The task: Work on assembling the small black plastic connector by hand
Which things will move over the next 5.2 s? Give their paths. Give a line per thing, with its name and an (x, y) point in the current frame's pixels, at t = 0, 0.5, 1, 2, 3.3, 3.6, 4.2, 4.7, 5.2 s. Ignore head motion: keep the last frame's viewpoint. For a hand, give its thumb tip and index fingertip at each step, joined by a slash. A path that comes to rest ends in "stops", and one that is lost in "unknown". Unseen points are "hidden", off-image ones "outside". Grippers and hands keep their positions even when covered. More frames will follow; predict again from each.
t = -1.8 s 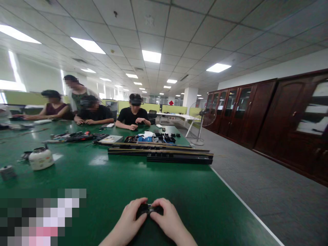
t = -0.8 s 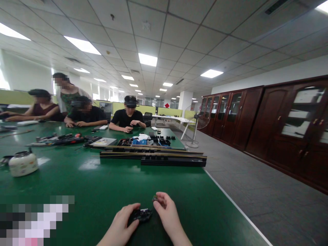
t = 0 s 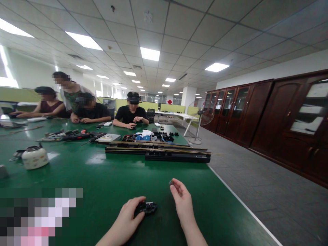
small green circuit board: (171, 182) (163, 192) (149, 206) (149, 200) hidden hidden (148, 199) stops
left hand: (141, 213)/(145, 199) (142, 213)/(146, 199) (142, 213)/(146, 200) (145, 203)/(146, 195) (145, 200)/(147, 199) (145, 200)/(147, 199) (143, 199)/(145, 198) (145, 201)/(145, 198) (145, 203)/(146, 198)
right hand: (171, 185)/(172, 180) (161, 195)/(162, 189) (150, 210)/(148, 203) (151, 203)/(151, 193) (150, 203)/(147, 197) (150, 206)/(146, 201) (151, 201)/(149, 196) (153, 196)/(149, 198) (150, 203)/(149, 200)

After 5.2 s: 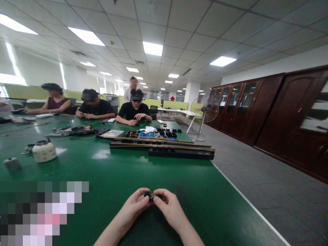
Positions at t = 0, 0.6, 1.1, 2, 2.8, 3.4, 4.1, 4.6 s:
black plastic connector housing: (150, 196) (150, 196) (150, 197) (148, 204) stops
small green circuit board: (152, 194) (153, 194) (153, 195) (152, 202) (156, 196) (164, 187) (170, 181) (167, 185)
left hand: (149, 197)/(149, 192) (150, 199)/(150, 191) (150, 198)/(150, 191) (148, 207)/(151, 201) stops
right hand: (153, 197)/(153, 194) (153, 198)/(152, 195) (154, 199)/(153, 196) (155, 205)/(151, 202) (157, 198)/(155, 193) (164, 188)/(164, 184) (172, 181)/(171, 176) (167, 187)/(167, 182)

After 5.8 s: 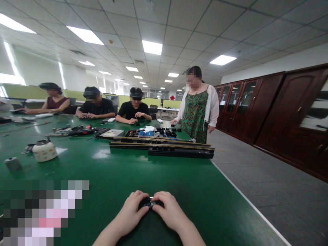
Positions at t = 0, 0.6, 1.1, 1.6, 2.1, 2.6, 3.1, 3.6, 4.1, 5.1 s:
black plastic connector housing: (149, 203) (151, 197) stops
small green circuit board: (153, 201) (153, 195) (153, 194) (153, 193) (153, 193) (153, 193) (153, 192) (153, 193) (153, 195) (155, 192)
left hand: (147, 207)/(151, 198) (147, 199)/(149, 193) (151, 197)/(151, 191) (150, 195)/(151, 193) (152, 196)/(152, 194) (150, 195)/(151, 194) (149, 195)/(151, 194) (150, 196)/(151, 193) stops
right hand: (153, 208)/(150, 202) (156, 200)/(154, 189) (154, 197)/(156, 189) (154, 195)/(156, 189) (155, 195)/(157, 190) (155, 195)/(156, 191) (155, 194)/(156, 190) (156, 192)/(154, 189) (153, 198)/(153, 193) (155, 195)/(155, 191)

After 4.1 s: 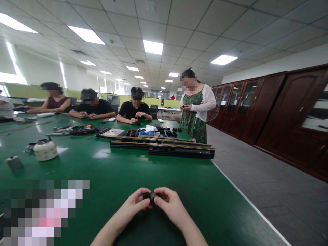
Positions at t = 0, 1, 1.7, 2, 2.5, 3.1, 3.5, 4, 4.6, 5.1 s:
small green circuit board: (153, 195) (155, 192) (164, 185) (169, 181) (172, 179) (155, 194) (155, 196) (154, 200) (155, 201) hidden
left hand: (151, 199)/(152, 194) (152, 198)/(152, 194) (151, 198)/(152, 194) (151, 198)/(152, 194) (151, 199)/(152, 194) (151, 202)/(153, 195) (152, 201)/(152, 195) (152, 202)/(153, 196) (149, 204)/(151, 198) (148, 207)/(151, 193)
right hand: (153, 198)/(153, 193) (155, 195)/(156, 191) (164, 186)/(165, 181) (170, 181)/(169, 177) (173, 180)/(173, 174) (155, 196)/(154, 190) (157, 202)/(153, 198) (156, 206)/(152, 201) (157, 206)/(152, 200) (156, 208)/(152, 203)

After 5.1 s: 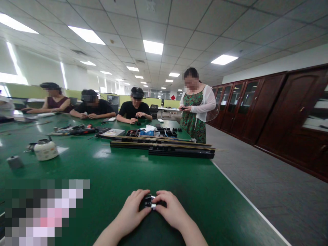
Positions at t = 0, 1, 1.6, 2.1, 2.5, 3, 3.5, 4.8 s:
small green circuit board: hidden hidden (154, 200) (154, 201) (154, 200) (153, 201) (156, 196) (171, 181)
right hand: (156, 207)/(152, 203) (159, 209)/(153, 201) (159, 207)/(153, 199) (158, 206)/(153, 199) (156, 206)/(154, 199) (156, 205)/(153, 201) (158, 200)/(155, 194) (172, 183)/(172, 175)

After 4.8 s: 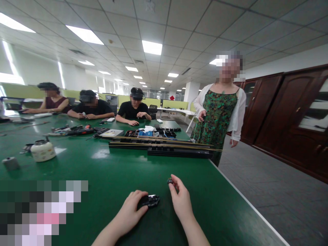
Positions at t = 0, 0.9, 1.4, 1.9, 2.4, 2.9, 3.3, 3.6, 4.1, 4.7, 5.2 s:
black plastic connector housing: (149, 201) (148, 202) (150, 200) (150, 195) stops
small green circuit board: (170, 181) (152, 202) (152, 198) (152, 192) (151, 193) (152, 193) (152, 193) (152, 192) (152, 192) (152, 192) (152, 194)
left hand: (145, 206)/(149, 196) (145, 207)/(149, 196) (144, 205)/(149, 194) (147, 201)/(148, 187) (148, 199)/(149, 194) (148, 199)/(149, 193) (149, 200)/(150, 192) (149, 198)/(150, 194) (150, 198)/(150, 189) (148, 198)/(150, 193) (150, 200)/(150, 191)
right hand: (171, 183)/(171, 175) (154, 207)/(149, 201) (157, 205)/(154, 191) (156, 197)/(155, 186) (154, 197)/(154, 188) (154, 196)/(155, 187) (154, 195)/(155, 188) (155, 192)/(155, 188) (155, 194)/(155, 187) (155, 193)/(155, 187) (152, 199)/(151, 194)

